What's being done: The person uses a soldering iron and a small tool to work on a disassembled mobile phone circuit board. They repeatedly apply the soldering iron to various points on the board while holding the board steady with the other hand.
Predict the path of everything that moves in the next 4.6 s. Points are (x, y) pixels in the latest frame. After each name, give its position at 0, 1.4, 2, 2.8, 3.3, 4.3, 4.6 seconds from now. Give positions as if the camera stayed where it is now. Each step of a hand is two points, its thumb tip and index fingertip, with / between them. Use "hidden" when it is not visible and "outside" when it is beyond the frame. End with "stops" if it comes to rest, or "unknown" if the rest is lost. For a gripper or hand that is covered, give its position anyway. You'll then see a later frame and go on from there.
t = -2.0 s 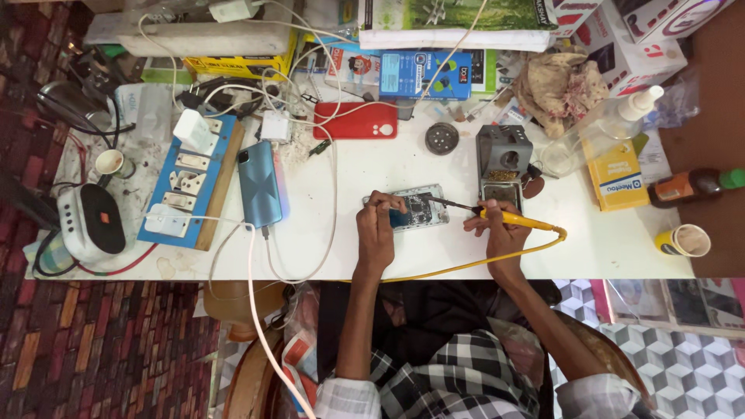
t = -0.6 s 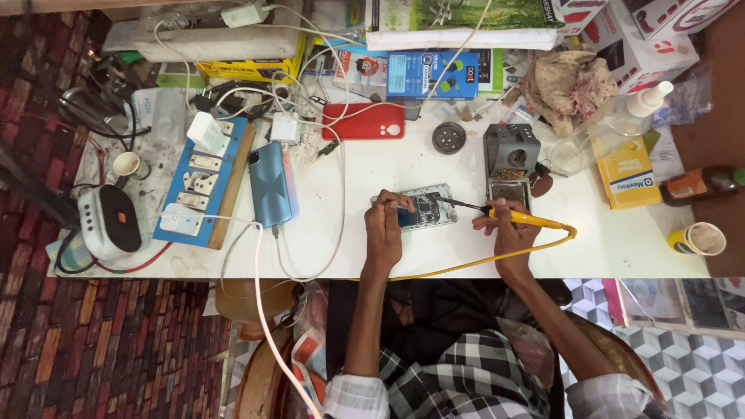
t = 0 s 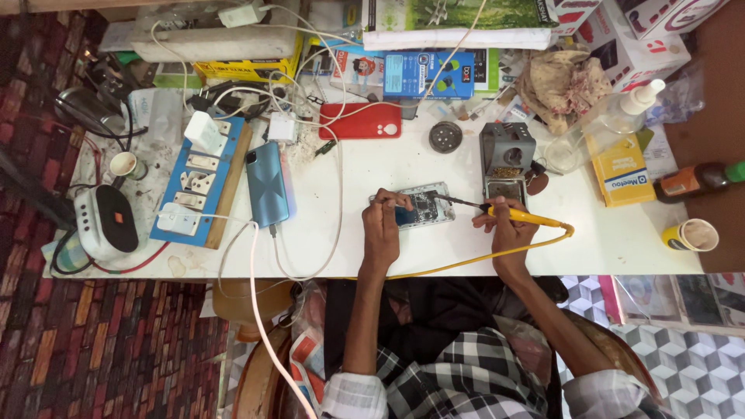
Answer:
left hand: (390, 196)/(404, 207) (392, 192)/(388, 174) (395, 189)/(403, 185) stops

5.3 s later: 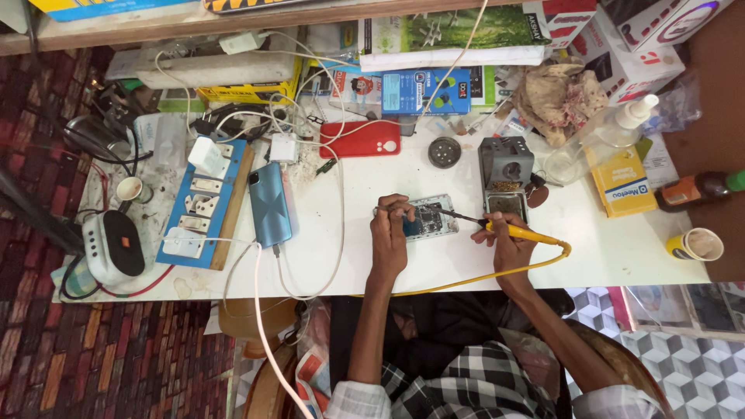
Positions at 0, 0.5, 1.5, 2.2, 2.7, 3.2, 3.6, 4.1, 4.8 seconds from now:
yellow soldering iron: (494, 227) (492, 225) (496, 226) (502, 224) (500, 226) (500, 227) (508, 226) (504, 212) (512, 223)
right hand: (499, 214)/(485, 218) (497, 214)/(486, 217) (501, 213)/(488, 217) (509, 213)/(495, 219) (508, 213)/(495, 219) (507, 214)/(494, 218) (520, 215)/(512, 219) (513, 214)/(509, 207) (526, 212)/(519, 219)

